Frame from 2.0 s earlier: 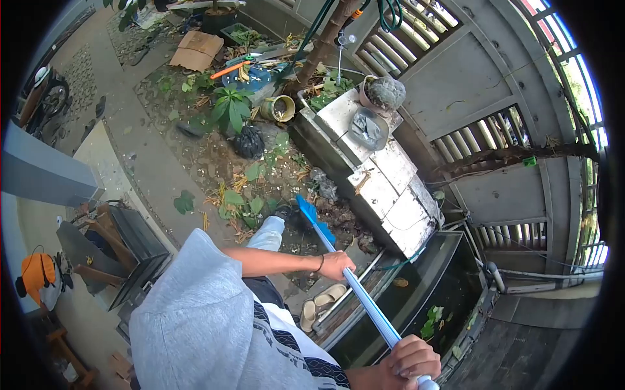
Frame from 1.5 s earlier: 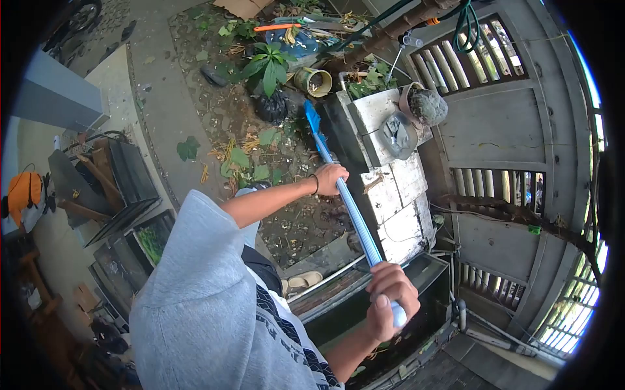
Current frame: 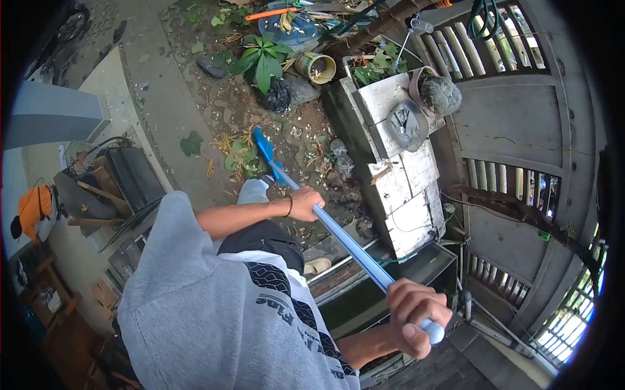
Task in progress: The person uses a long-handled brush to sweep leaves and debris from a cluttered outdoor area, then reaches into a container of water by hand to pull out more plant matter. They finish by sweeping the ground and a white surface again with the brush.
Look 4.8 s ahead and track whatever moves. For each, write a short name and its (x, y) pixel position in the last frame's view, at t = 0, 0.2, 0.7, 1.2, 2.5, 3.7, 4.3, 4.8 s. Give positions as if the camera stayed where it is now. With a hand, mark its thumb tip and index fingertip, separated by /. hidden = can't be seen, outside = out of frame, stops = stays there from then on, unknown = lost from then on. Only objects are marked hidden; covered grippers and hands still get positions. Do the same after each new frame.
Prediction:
blue long-handled broom: (321, 214) (343, 219) (348, 256) (339, 250) (351, 198) (236, 198) (223, 267) (237, 288)
pile of fallen leaves and twigs: (240, 156) (247, 159) (266, 169) (274, 164) (250, 156) (250, 156) (250, 156) (181, 248)
left hand: (315, 215)/(313, 210) (339, 217)/(338, 213) (336, 251)/(334, 247) (319, 240)/(319, 237) (332, 202)/(331, 197) (241, 199)/(240, 194) (249, 248)/(240, 247) (270, 264)/(265, 264)
right hand: (405, 331)/(411, 323) (403, 358)/(409, 348) outside/(407, 389) (391, 360)/(390, 356) (416, 286)/(407, 292) (280, 271)/(295, 276) (292, 368)/(299, 358) outside

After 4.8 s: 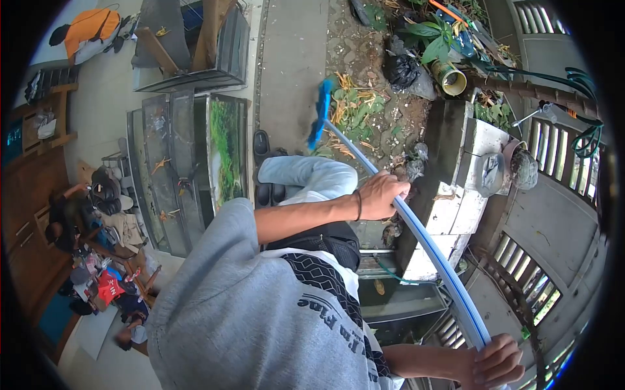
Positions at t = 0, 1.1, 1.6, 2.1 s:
blue long-handled broom: (394, 199) (449, 179) (493, 102) (514, 217)
left hand: (393, 201)/(395, 196) (406, 168)/(415, 164) (430, 121)/(442, 121) (461, 100)/(457, 96)
right hand: (496, 389)/(488, 381) outside/(467, 379) unknown

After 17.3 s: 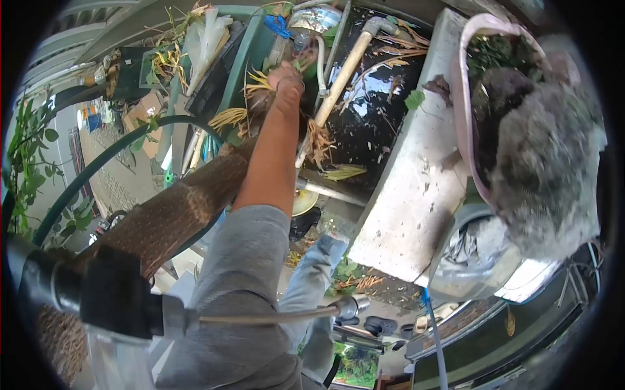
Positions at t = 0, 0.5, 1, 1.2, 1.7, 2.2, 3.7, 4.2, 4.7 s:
blue long-handled broom: hidden hidden hidden outside outside outside (164, 389) (144, 355) (129, 341)
clump of leaves and yellow stalks: hidden hidden hidden (300, 231) (329, 264) stops

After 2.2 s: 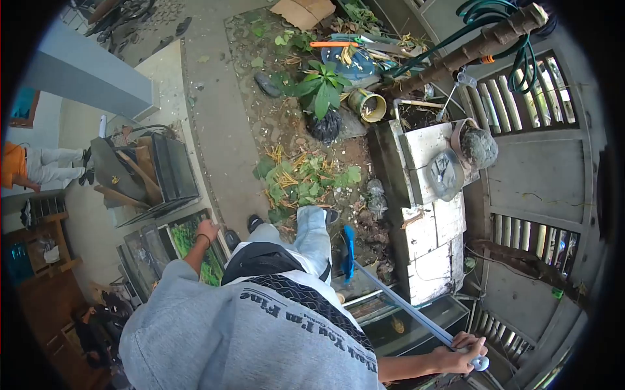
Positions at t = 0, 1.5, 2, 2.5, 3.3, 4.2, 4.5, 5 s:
blue long-handled broom: (395, 297) (205, 2) outside outside outside outside outside outside
left hand: (218, 228)/(215, 226) (197, 38)/(212, 24) (177, 26)/(190, 15) (177, 12)/(191, 3) outside outside outside outside
right hand: (485, 340)/(470, 348) outside outside outside outside outside outside outside

